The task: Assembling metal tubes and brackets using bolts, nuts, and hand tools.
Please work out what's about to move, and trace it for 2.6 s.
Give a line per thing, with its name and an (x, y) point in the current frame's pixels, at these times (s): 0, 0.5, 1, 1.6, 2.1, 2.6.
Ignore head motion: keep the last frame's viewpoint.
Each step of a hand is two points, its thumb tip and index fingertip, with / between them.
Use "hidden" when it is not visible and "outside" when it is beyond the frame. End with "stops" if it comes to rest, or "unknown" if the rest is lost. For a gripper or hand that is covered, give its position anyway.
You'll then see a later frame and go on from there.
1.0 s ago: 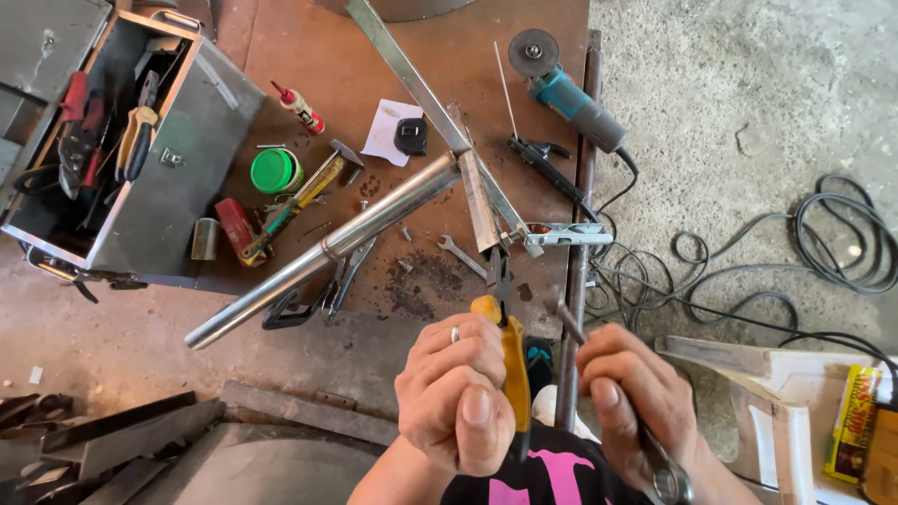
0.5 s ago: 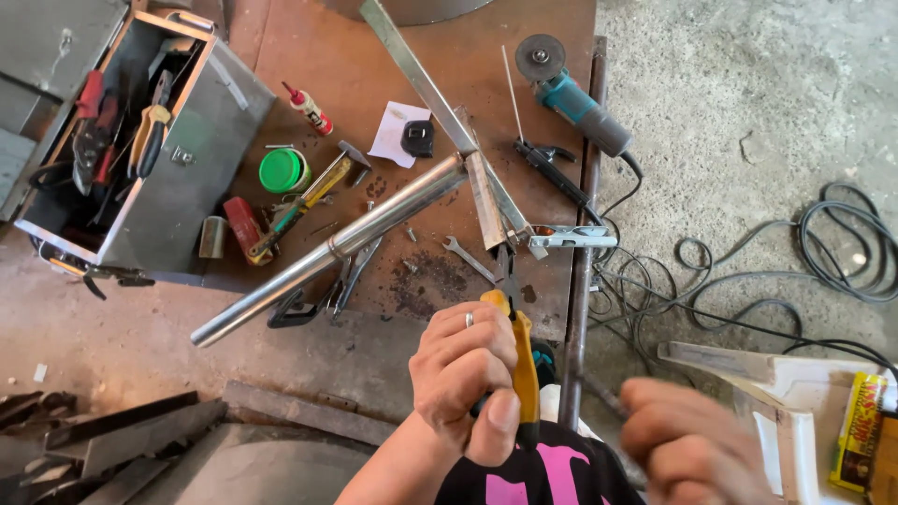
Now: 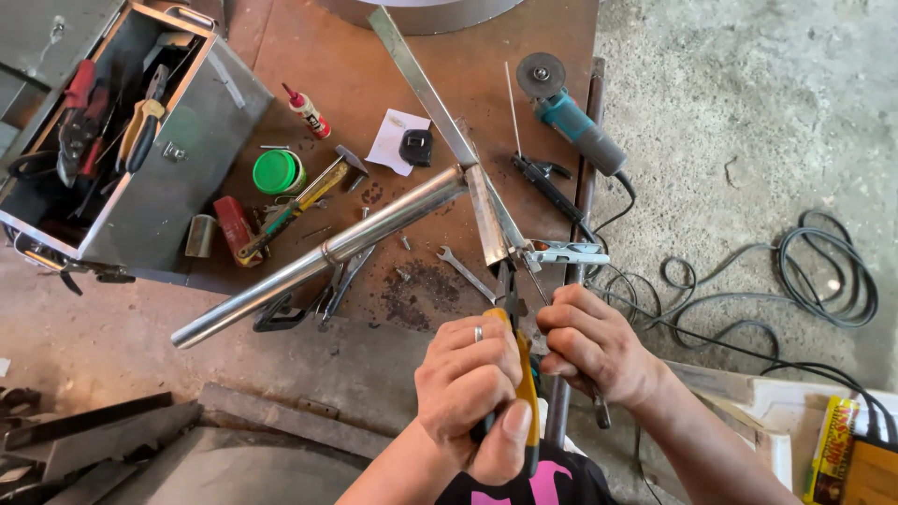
yellow-handled pliers: (518, 351) (511, 334) (509, 329) (509, 325) (511, 328) (510, 318)
steel combination wrench: (568, 341) (552, 334) (556, 324) (556, 312) (558, 301) (551, 261)
left hand: (529, 402)/(499, 405) (525, 390)/(490, 394) (526, 386)/(482, 388) (521, 375)/(486, 381) (523, 389)/(486, 393) (520, 370)/(488, 376)
right hand: (534, 360)/(554, 338) (525, 366)/(545, 340) (537, 307)/(544, 318) (530, 272)/(537, 300) (519, 258)/(537, 291) (503, 221)/(531, 260)

